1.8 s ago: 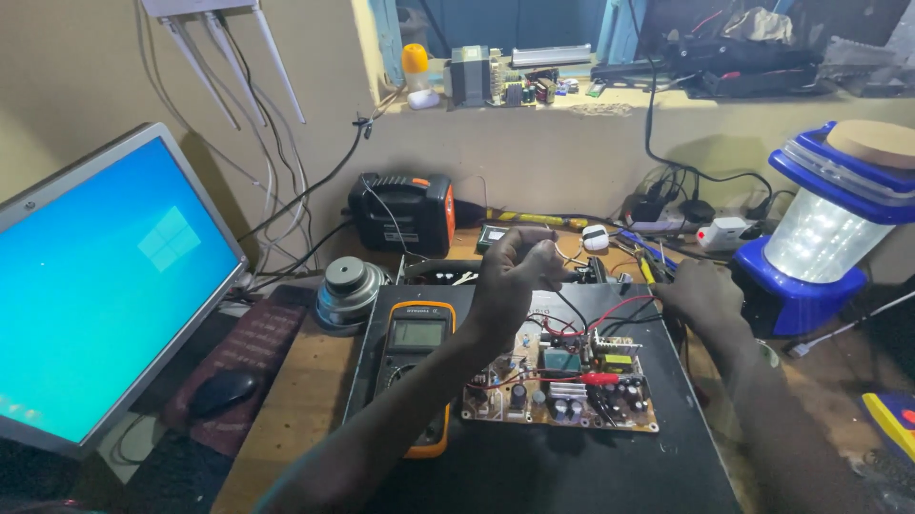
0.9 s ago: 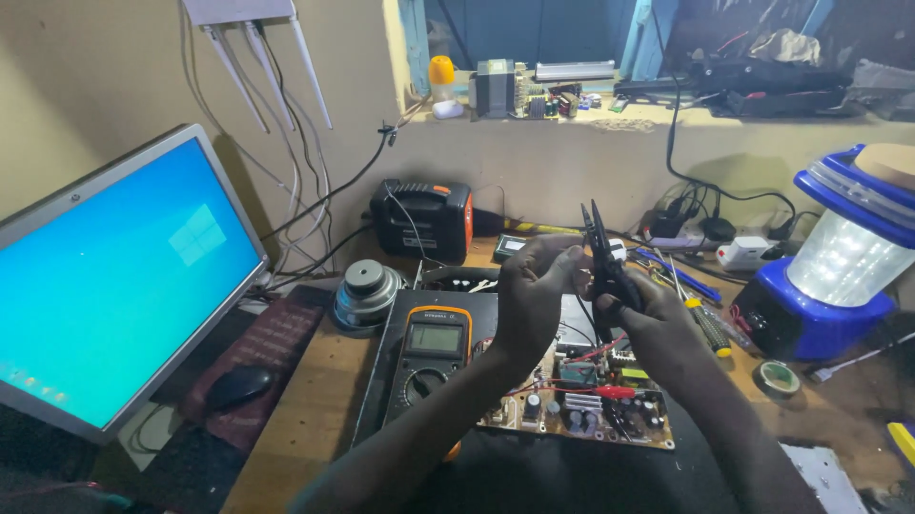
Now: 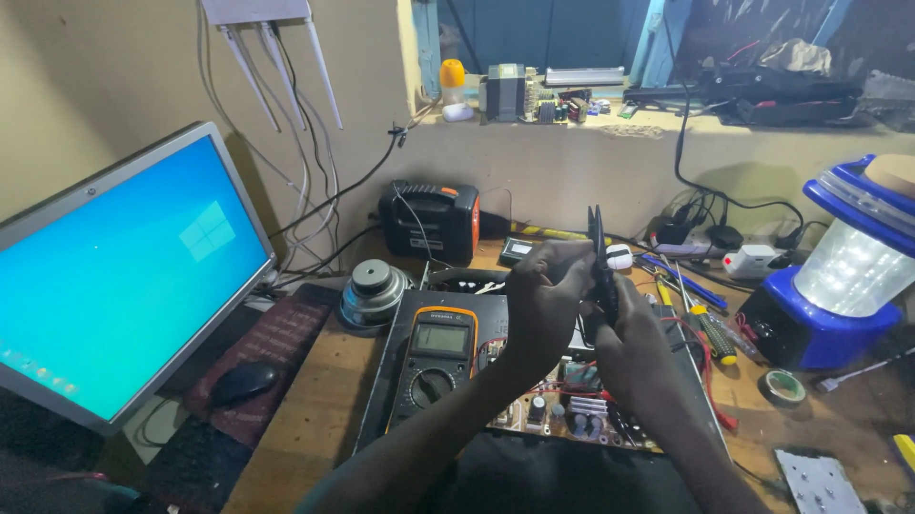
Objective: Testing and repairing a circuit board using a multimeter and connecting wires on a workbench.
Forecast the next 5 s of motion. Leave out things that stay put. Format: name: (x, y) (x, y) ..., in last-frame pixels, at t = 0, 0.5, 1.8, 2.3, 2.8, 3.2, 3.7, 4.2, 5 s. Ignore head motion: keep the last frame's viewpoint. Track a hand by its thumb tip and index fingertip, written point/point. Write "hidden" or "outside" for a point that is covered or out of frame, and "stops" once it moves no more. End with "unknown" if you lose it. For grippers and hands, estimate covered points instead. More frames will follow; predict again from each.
black needle-nose pliers with red-tipped handles: (603, 274) (604, 268) (598, 268) (612, 259) (639, 251) (654, 254) (667, 252) (662, 246) (619, 262)
black wire: (580, 323) (581, 317) hidden (605, 325) (604, 299) (603, 314) (603, 314) (588, 316) (579, 337)
left hand: (584, 254)/(587, 246) (583, 252)/(592, 241) (576, 254)/(583, 245) (583, 249)/(594, 242) (585, 249)/(591, 240) (600, 250)/(607, 235) (602, 248)/(615, 236) (604, 271)/(609, 252) (597, 262)/(607, 240)
right hand: (583, 313)/(578, 290) (596, 307)/(582, 297) (589, 306)/(586, 297) (594, 291)/(598, 277) (593, 264)/(599, 267) (608, 263)/(608, 268) (616, 262)/(616, 269) (626, 268)/(615, 275) (593, 291)/(579, 305)

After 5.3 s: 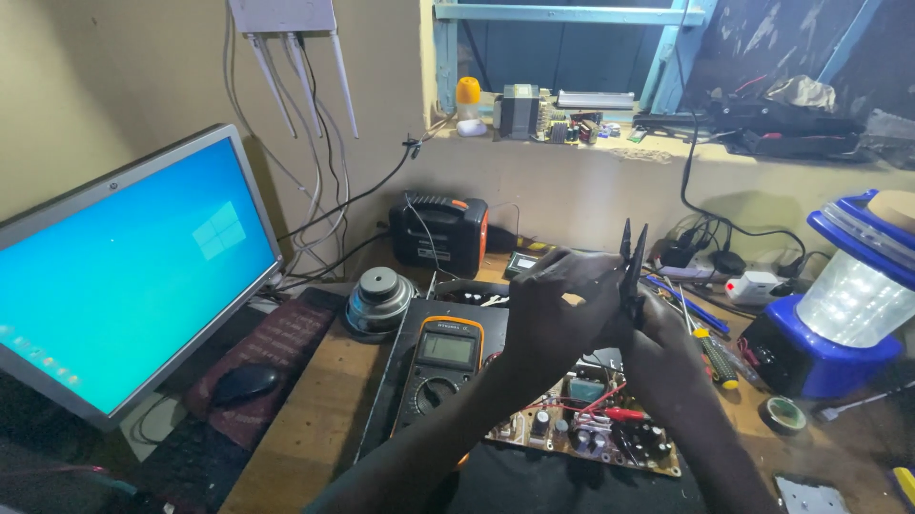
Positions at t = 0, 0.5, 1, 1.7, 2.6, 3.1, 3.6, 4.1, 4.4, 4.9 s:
black needle-nose pliers with red-tipped handles: (629, 281) (631, 281) (630, 282) (627, 282) (628, 281) (629, 281) (634, 284) (659, 294) (756, 311) (710, 369)
black wire: (588, 353) (583, 354) (580, 353) (581, 353) (581, 338) (568, 334) (563, 329) (599, 358) (589, 350) (597, 352)
left hand: (611, 277)/(618, 261) (616, 283)/(621, 258) (614, 281)/(617, 270) (613, 283)/(614, 273) (610, 270)/(615, 262) (603, 266)/(614, 261) (586, 277)/(611, 260) (613, 283)/(623, 296) (592, 285)/(602, 298) (607, 290)/(622, 294)
right hand: (603, 311)/(587, 324) (609, 306)/(590, 321) (623, 324)/(611, 339) (616, 314)/(608, 338) (605, 298)/(598, 314) (599, 296)/(598, 312) (608, 293)/(600, 315) (651, 310)/(645, 293) (739, 322)/(755, 340) (701, 370)/(727, 360)

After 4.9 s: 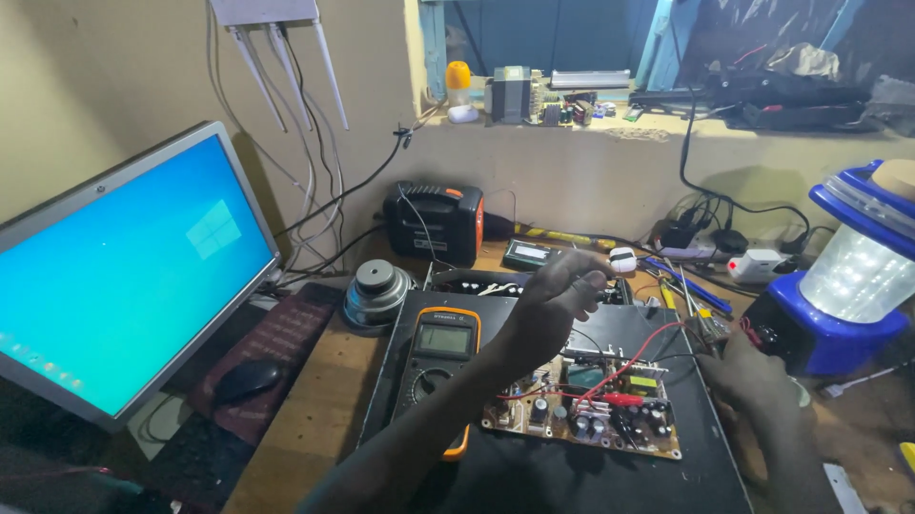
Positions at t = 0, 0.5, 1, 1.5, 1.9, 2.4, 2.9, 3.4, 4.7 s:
black needle-nose pliers with red-tipped handles: (708, 350) hidden hidden hidden hidden (729, 401) stops
black wire: (588, 338) (593, 342) (590, 344) (596, 348) (590, 343) (596, 351) (603, 353) (593, 343) (633, 321)
left hand: (596, 275)/(612, 279) (621, 291)/(617, 286) (617, 290)/(618, 281) (605, 300)/(604, 314) (612, 297)/(600, 321) (620, 308)/(613, 314) (625, 310)/(624, 321) (613, 301)/(614, 312) (631, 337)/(642, 327)
right hand: (698, 351)/(725, 340) (637, 297)/(619, 283) (633, 292)/(618, 296) (626, 316)/(628, 316) (640, 322)/(626, 325) (632, 318)/(633, 325) (645, 319)/(628, 334) (656, 309)/(629, 338) (637, 323)/(640, 349)

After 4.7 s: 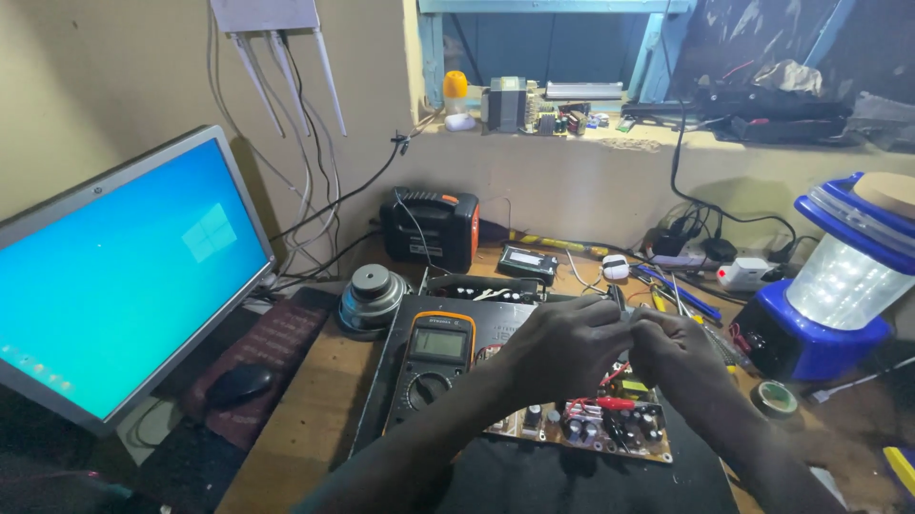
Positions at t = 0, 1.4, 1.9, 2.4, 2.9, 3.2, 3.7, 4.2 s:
black wire: (629, 323) (639, 315) (649, 309) (638, 311) (697, 346) (688, 382) (632, 328) (625, 322)
thin red wire: hidden hidden hidden hidden (568, 331) (620, 375) (615, 344) (612, 338)
left hand: (628, 337)/(637, 328) (618, 307)/(622, 321) (621, 308)/(632, 307) (614, 325)/(614, 318) (585, 401)/(612, 418) (609, 375)/(614, 373) (619, 329)/(608, 325) (620, 330)/(608, 327)
right hand: (633, 325)/(636, 350) (690, 310)/(676, 323) (709, 302)/(738, 286) (682, 288)/(684, 297) (700, 284)/(695, 281) (673, 312)/(661, 297) (641, 331)/(624, 324) (635, 327)/(614, 326)

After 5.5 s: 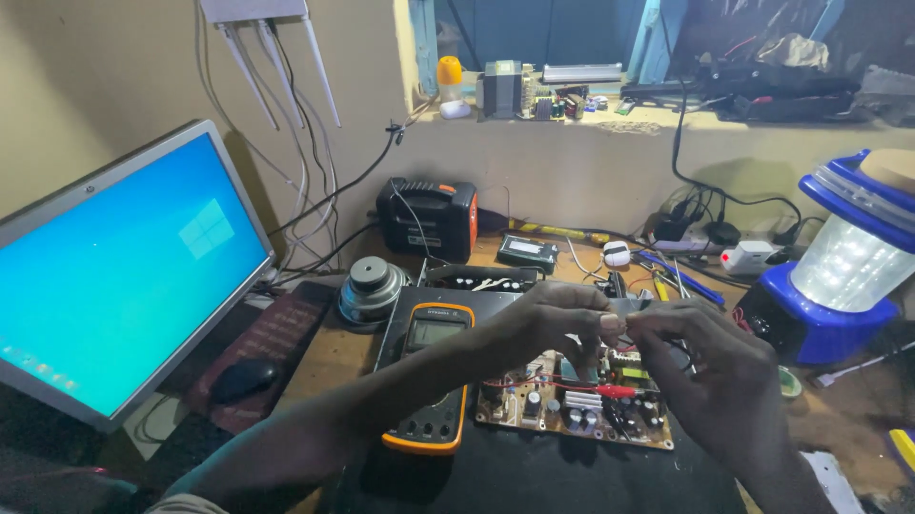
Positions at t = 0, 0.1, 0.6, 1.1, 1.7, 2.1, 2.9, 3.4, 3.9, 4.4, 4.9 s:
black wire: (683, 354) (686, 347) (681, 351) (675, 345) (640, 354) (625, 344) (633, 331) (651, 341) (645, 316) (628, 318) (627, 327)
thin red wire: (618, 343) (627, 338) (620, 341) (617, 344) (605, 356) (609, 358) (621, 350) (620, 348) (629, 337) (616, 326) (615, 337)
left hand: (613, 322)/(613, 330) (610, 319)/(618, 308) (617, 321)/(613, 326) (618, 328)/(610, 335) (604, 345)/(600, 353) (615, 332)/(608, 331) (622, 328)/(621, 320) (620, 334)/(611, 346) (625, 333)/(622, 320) (619, 321)/(613, 315) (614, 327)/(612, 318)
right hand: (636, 331)/(632, 326) (644, 327)/(640, 323) (635, 328)/(633, 327) (631, 332)/(632, 326) (614, 352)/(616, 348) (627, 355)/(622, 348) (639, 344)/(633, 329) (639, 338)/(628, 333) (648, 321)/(645, 315) (638, 329)/(619, 317) (633, 334)/(629, 341)

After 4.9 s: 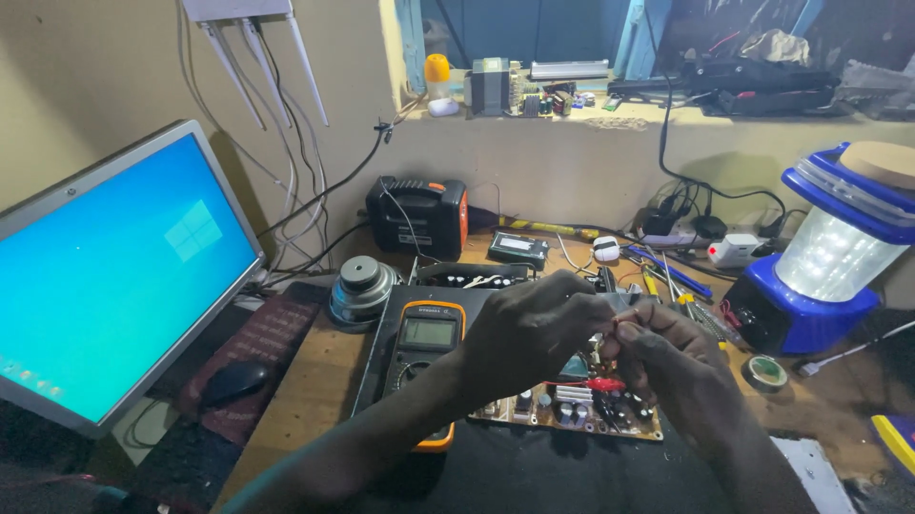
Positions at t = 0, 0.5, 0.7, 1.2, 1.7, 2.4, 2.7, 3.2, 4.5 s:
black wire: (616, 323) (622, 323) (617, 329) (613, 328) (614, 335) (631, 340) (637, 349) (646, 396) hidden
thin red wire: (605, 333) (568, 343) (596, 335) (582, 339) (599, 345) (612, 340) (615, 351) (621, 383) (585, 352)
roll of black electrical tape: (765, 374) (765, 374) (765, 374) (765, 374) (765, 374) (765, 374) (765, 374) (765, 374) (628, 338)
left hand: (603, 323)/(602, 314) (596, 342)/(593, 319) (596, 332)/(590, 327) (599, 339)/(597, 322) (593, 331)/(590, 333) (605, 339)/(597, 343) (621, 365)/(617, 336) (618, 383)/(618, 380) (627, 347)/(619, 322)
right hand: (623, 330)/(619, 337) (622, 336)/(621, 334) (619, 340)/(616, 339) (617, 341)/(616, 330) (612, 346)/(608, 346) (645, 344)/(611, 354) (640, 358)/(620, 353) (797, 380)/(787, 356) (650, 364)/(644, 348)

